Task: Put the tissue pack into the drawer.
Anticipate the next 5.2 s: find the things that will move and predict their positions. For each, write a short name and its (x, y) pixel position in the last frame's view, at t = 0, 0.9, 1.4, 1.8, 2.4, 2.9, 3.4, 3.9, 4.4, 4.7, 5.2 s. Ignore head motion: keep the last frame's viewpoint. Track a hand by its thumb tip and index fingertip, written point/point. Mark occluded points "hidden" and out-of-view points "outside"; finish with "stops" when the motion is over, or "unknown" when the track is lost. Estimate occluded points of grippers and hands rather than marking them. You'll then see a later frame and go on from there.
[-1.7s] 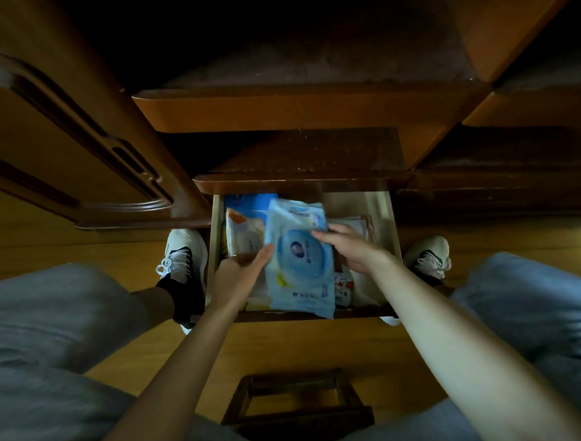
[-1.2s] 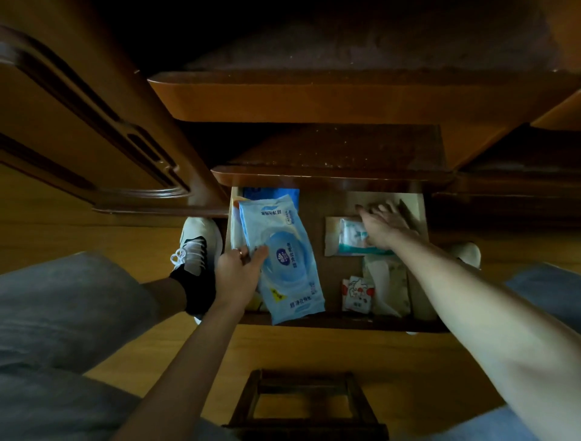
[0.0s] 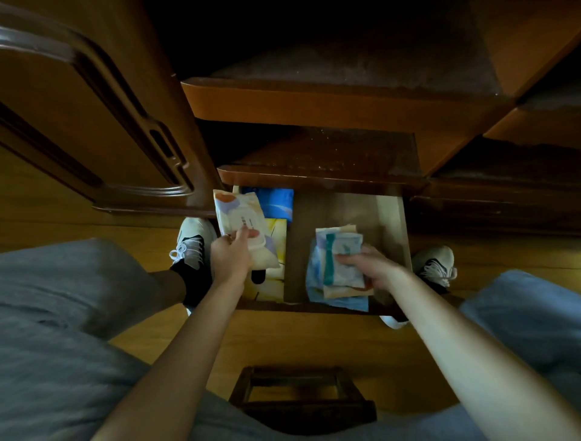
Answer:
large light blue wet wipes pack: (332, 284) (319, 246) (325, 228) (318, 245) (318, 242) (326, 247) (326, 247) (326, 247) (326, 247) (326, 247) hidden
small white and teal wipes pack: (343, 259) (311, 270) (313, 266) (312, 271) (304, 270) (305, 271) stops
flat beige wipes pack: (341, 289) (307, 237) (313, 228) (311, 235) (306, 237) (306, 237) (306, 237) (306, 237) (306, 237) hidden hidden
cream patterned wipes pack: (246, 229) (254, 231) (255, 228) (251, 232) (256, 228) (257, 226) (255, 227) (267, 231) (345, 228) (355, 245) (343, 242)
left hand: (247, 225)/(256, 227) (257, 233)/(260, 229) (257, 229)/(263, 231) (254, 235)/(262, 237) (259, 229)/(265, 234) (259, 230)/(265, 232) (256, 230)/(263, 232) (271, 239)/(276, 234) (278, 248)/(280, 229) (302, 260)/(311, 240) (313, 245)/(318, 240)
right hand: (335, 258)/(334, 250) (315, 265)/(322, 264) (310, 254)/(312, 252) (305, 256)/(311, 256) (304, 265)/(325, 260) (315, 264)/(324, 256) (340, 285)/(342, 284) (338, 276)/(339, 270) (346, 228)/(348, 227) (358, 244)/(359, 238) (349, 242)/(348, 238)

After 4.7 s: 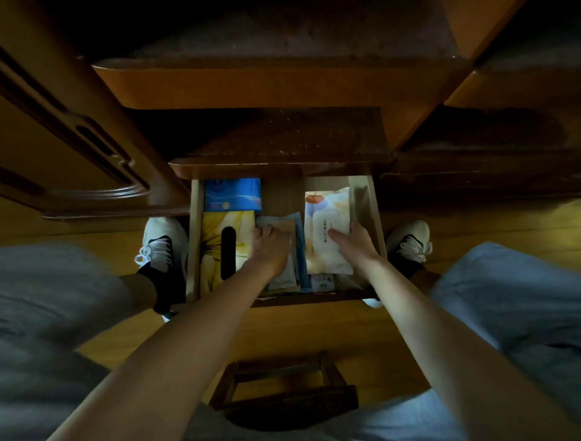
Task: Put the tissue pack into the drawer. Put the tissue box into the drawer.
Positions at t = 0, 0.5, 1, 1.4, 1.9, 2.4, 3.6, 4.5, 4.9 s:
small white and teal wipes pack: (283, 268) (280, 265) (281, 264) (237, 231) (269, 245) (286, 262) (277, 260) stops
cream patterned wipes pack: (328, 231) (323, 226) (334, 241) (298, 260) (285, 258) (283, 231) stops
left hand: (276, 252)/(283, 230) (284, 235)/(290, 229) (280, 239)/(286, 234) (216, 205)/(216, 203) (267, 209)/(270, 211) (289, 262)/(289, 226) outside outside outside
right hand: (330, 229)/(332, 223) (321, 229)/(321, 224) (332, 236)/(332, 230) (305, 247)/(314, 237) (291, 252)/(302, 247) (295, 247)/(311, 237) outside outside outside

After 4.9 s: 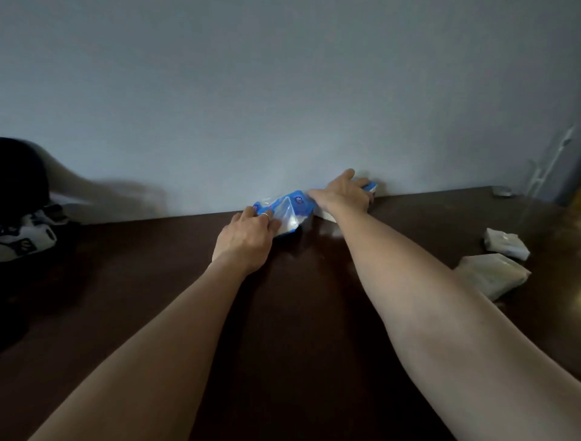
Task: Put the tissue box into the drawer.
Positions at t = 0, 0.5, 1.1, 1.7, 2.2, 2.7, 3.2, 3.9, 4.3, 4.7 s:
crumpled opened blue tissue pack: (285, 212) (231, 254) hidden hidden hidden outside outside outside outside outside
blue tissue pack with pink flower: (350, 198) (313, 219) hidden outside outside outside outside outside stops
left hand: (272, 218)/(269, 220) (202, 260)/(209, 267) unknown
right hand: (310, 196)/(347, 182) (329, 209)/(341, 187) unknown

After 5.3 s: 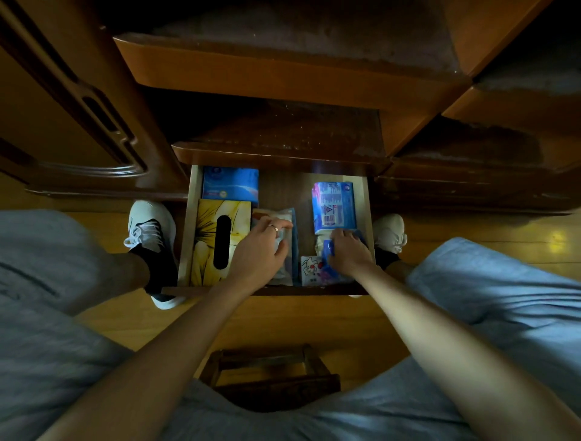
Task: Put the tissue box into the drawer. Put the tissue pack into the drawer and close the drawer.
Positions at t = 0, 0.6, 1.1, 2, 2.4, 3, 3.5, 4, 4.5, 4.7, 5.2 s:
left hand: (286, 240)/(290, 224) (317, 272)/(312, 277) (317, 273)/(323, 266) (313, 269)/(310, 265) (316, 258)/(322, 252) outside outside outside outside outside outside
right hand: (329, 254)/(336, 234) (344, 265)/(346, 251) (338, 257)/(325, 224) (328, 264)/(328, 255) (336, 239)/(340, 227) outside outside outside outside outside outside

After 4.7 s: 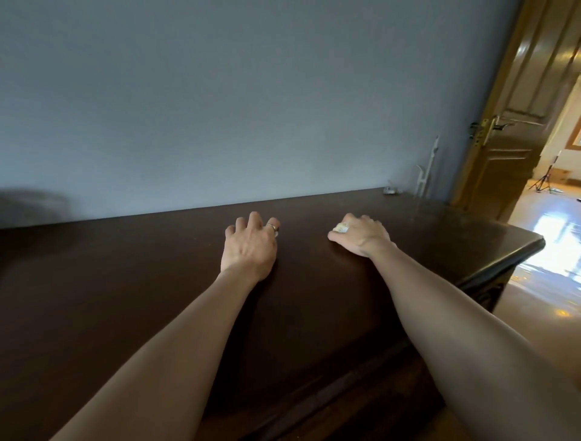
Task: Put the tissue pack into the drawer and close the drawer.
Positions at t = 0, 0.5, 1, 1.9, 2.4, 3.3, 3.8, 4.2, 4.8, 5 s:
cream pocket tissue pack: (273, 231) (254, 274) outside outside outside outside outside outside outside outside
cream pocket tissue pack: (341, 228) (304, 269) (58, 436) outside outside outside outside outside outside outside
pale pocket tissue pack: (337, 257) (307, 292) (157, 414) outside outside outside outside outside outside outside
left hand: (270, 233)/(273, 228) (245, 292)/(249, 274) outside outside outside outside outside outside outside outside
right hand: (329, 234)/(344, 227) (288, 280)/(295, 267) (57, 421)/(91, 355) outside outside outside outside outside outside outside

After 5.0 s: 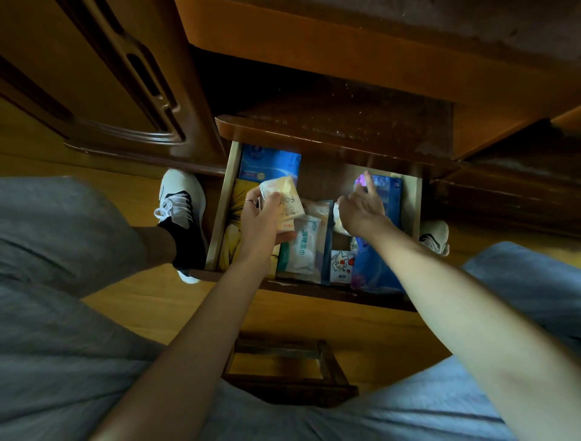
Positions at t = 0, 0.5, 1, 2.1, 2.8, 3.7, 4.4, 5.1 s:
cream pocket tissue pack: (281, 198) (290, 199) (320, 228) (305, 232) (341, 272) (346, 287) stops
cream pocket tissue pack: (341, 218) (341, 238) (340, 242) (340, 242) hidden hidden hidden hidden
pale pocket tissue pack: (285, 225) (292, 224) (303, 222) (340, 216) (344, 239) stops
wooden drawer: (318, 225) (318, 225) (318, 225) (318, 225) (318, 225) (318, 225) (315, 224) (320, 195)
left hand: (275, 191)/(269, 185) (281, 191)/(277, 185) (320, 220)/(311, 205) (305, 232)/(298, 212) (300, 225)/(302, 221) (325, 269)/(314, 236) (278, 280)/(281, 266) (283, 233)/(293, 187)
right hand: (347, 214)/(349, 212) (346, 233)/(348, 224) (325, 202)/(319, 191) (334, 217)/(334, 199) (340, 279)/(339, 250) (332, 268)/(344, 265) (344, 291)/(348, 280) (356, 245)/(368, 202)

